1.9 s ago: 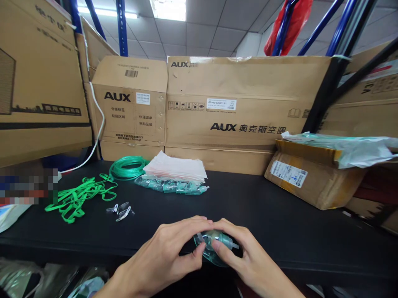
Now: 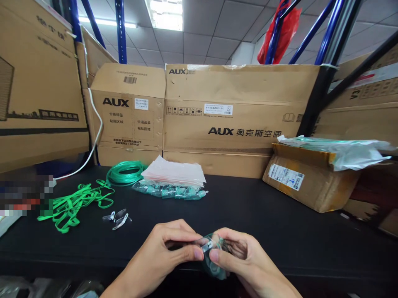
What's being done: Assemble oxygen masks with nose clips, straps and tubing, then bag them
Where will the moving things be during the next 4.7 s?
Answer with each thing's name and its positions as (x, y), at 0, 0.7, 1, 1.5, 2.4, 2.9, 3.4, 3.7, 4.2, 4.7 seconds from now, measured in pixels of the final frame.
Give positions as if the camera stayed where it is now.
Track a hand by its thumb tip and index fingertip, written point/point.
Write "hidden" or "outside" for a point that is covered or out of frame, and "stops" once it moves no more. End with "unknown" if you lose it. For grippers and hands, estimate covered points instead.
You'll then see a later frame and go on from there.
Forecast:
clear green oxygen mask: (215, 255) (216, 256) (207, 265) (210, 266) (207, 264) (207, 243) (207, 228) (208, 228) (210, 227) (243, 222)
metal nose clip: (207, 247) (209, 255) (202, 271) (209, 275) (207, 263) (204, 240) (202, 225) (202, 225) (205, 223) (236, 215)
green elastic strap: hidden hidden hidden hidden hidden hidden hidden (106, 167) (132, 121) (203, 226)
left hand: (208, 251)/(212, 241) (206, 257)/(206, 261) (203, 273)/(201, 271) (210, 276)/(203, 280) (208, 261)/(204, 270) (195, 230)/(196, 237) unknown
right hand: (208, 255)/(210, 253) (207, 269)/(212, 268) (210, 270)/(212, 273) (206, 283)/(210, 280) (207, 263)/(207, 259) unknown

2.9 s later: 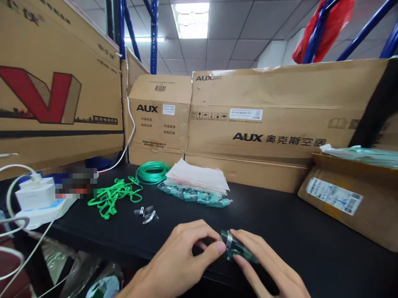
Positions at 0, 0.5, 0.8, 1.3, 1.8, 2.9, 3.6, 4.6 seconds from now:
clear green oxygen mask: (237, 258) (235, 242) (235, 242) (238, 241) (277, 243) (243, 227) (243, 231) (236, 234)
metal nose clip: (233, 254) (229, 237) (229, 237) (232, 235) (268, 233) hidden hidden hidden
green elastic strap: hidden hidden (139, 166) (165, 127) (231, 238) (225, 243) (224, 245) (238, 262)

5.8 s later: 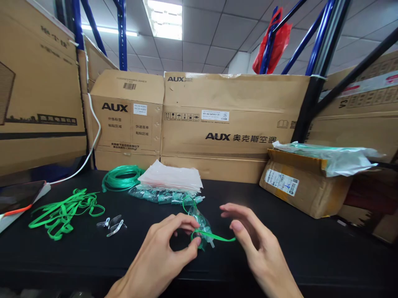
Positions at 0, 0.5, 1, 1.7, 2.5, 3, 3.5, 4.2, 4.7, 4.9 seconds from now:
clear green oxygen mask: (201, 229) (206, 233) (208, 235) (214, 220) (211, 224) (212, 223) (211, 225) (211, 226) (211, 245) (212, 252)
green elastic strap: (206, 234) (199, 224) (201, 231) (201, 237) (200, 239) (201, 236) (201, 239) (200, 239) (196, 258) (196, 262)
left hand: (196, 237)/(200, 229) (186, 204)/(184, 203) (186, 207)/(180, 212) (183, 206)/(190, 205) (190, 221)/(195, 223) (190, 223)/(196, 227) (193, 225)/(198, 226) (192, 226)/(198, 227) (197, 234)/(203, 234) (198, 236)/(204, 236)
right hand: (230, 218)/(223, 212) (207, 242)/(202, 228) (211, 248)/(204, 229) (216, 227)/(213, 212) (213, 233)/(211, 216) (212, 229)/(212, 217) (209, 235)/(211, 218) (209, 238)/(211, 219) (214, 228)/(208, 227) (210, 234)/(206, 233)

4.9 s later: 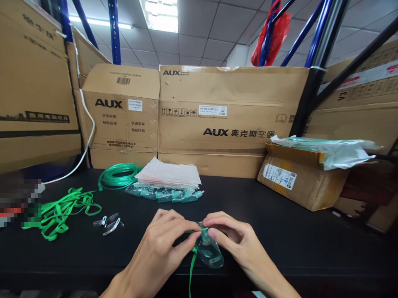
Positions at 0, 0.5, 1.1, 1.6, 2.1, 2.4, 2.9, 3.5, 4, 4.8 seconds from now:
clear green oxygen mask: (210, 248) (209, 239) (207, 227) (230, 203) (208, 222) (210, 222) (225, 211) (274, 208) (235, 206) (241, 211)
green elastic strap: (193, 258) (191, 238) (189, 232) (202, 215) (184, 226) (184, 228) (198, 224) (247, 210) (221, 215) (232, 235)
coiled green oxygen tubing: hidden hidden hidden hidden hidden (121, 167) (149, 131) (193, 233) (194, 235) (186, 235)
left hand: (196, 232)/(202, 232) (200, 234)/(204, 231) (193, 231)/(199, 232) (168, 222)/(172, 215) unknown
right hand: (208, 229)/(204, 229) (212, 230)/(207, 237) (224, 217)/(214, 200) (230, 209)/(229, 197) (210, 229)/(208, 213) (209, 229)/(207, 213) (227, 217)/(223, 205) (274, 201)/(270, 200) (229, 211)/(225, 197) (242, 214)/(238, 204)

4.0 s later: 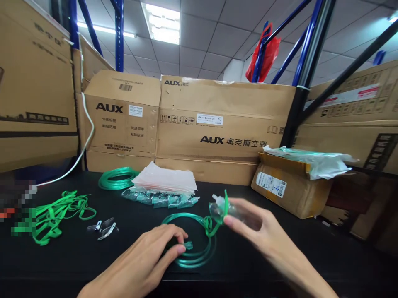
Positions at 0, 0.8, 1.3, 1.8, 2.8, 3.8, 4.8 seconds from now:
clear green oxygen mask: (228, 212) (234, 217) (213, 241) (209, 245) (208, 245) (203, 241) (204, 241)
green elastic strap: (215, 220) (224, 239) (206, 256) (202, 257) (192, 252) (194, 256) (191, 261)
coiled green oxygen tubing: (188, 240) (180, 240) (179, 238) (179, 237) (175, 235) (172, 230) (172, 227)
left hand: (180, 248)/(183, 248) (175, 239)/(181, 232) (179, 242)/(186, 232) (181, 242)/(191, 235) (185, 249)/(191, 241) (188, 258)/(195, 253) (183, 252)/(184, 256)
right hand: (222, 217)/(219, 203) (234, 219)/(230, 210) (205, 247)/(196, 226) (201, 247)/(193, 230) (195, 248)/(191, 227) (193, 240)/(189, 234) (193, 248)/(190, 226)

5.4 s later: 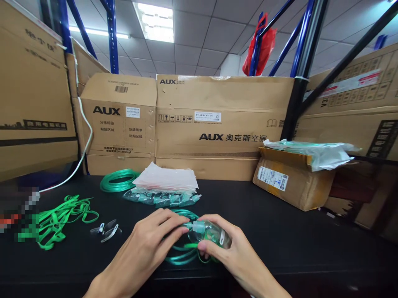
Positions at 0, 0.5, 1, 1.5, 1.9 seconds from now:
clear green oxygen mask: (211, 234) (206, 241) (207, 243) (211, 240) (211, 240)
metal nose clip: (222, 238) (221, 246) (221, 245) stops
green elastic strap: (199, 250) (188, 251) (192, 254) (195, 259) (194, 257)
left hand: (182, 230)/(192, 225) (179, 234)/(189, 241) (186, 239)/(187, 259) (185, 236)/(195, 236) (182, 236)/(189, 235)
right hand: (196, 243)/(197, 224) (193, 255)/(190, 229) (197, 260)/(192, 230) (195, 243)/(193, 242) (193, 241)/(194, 238)

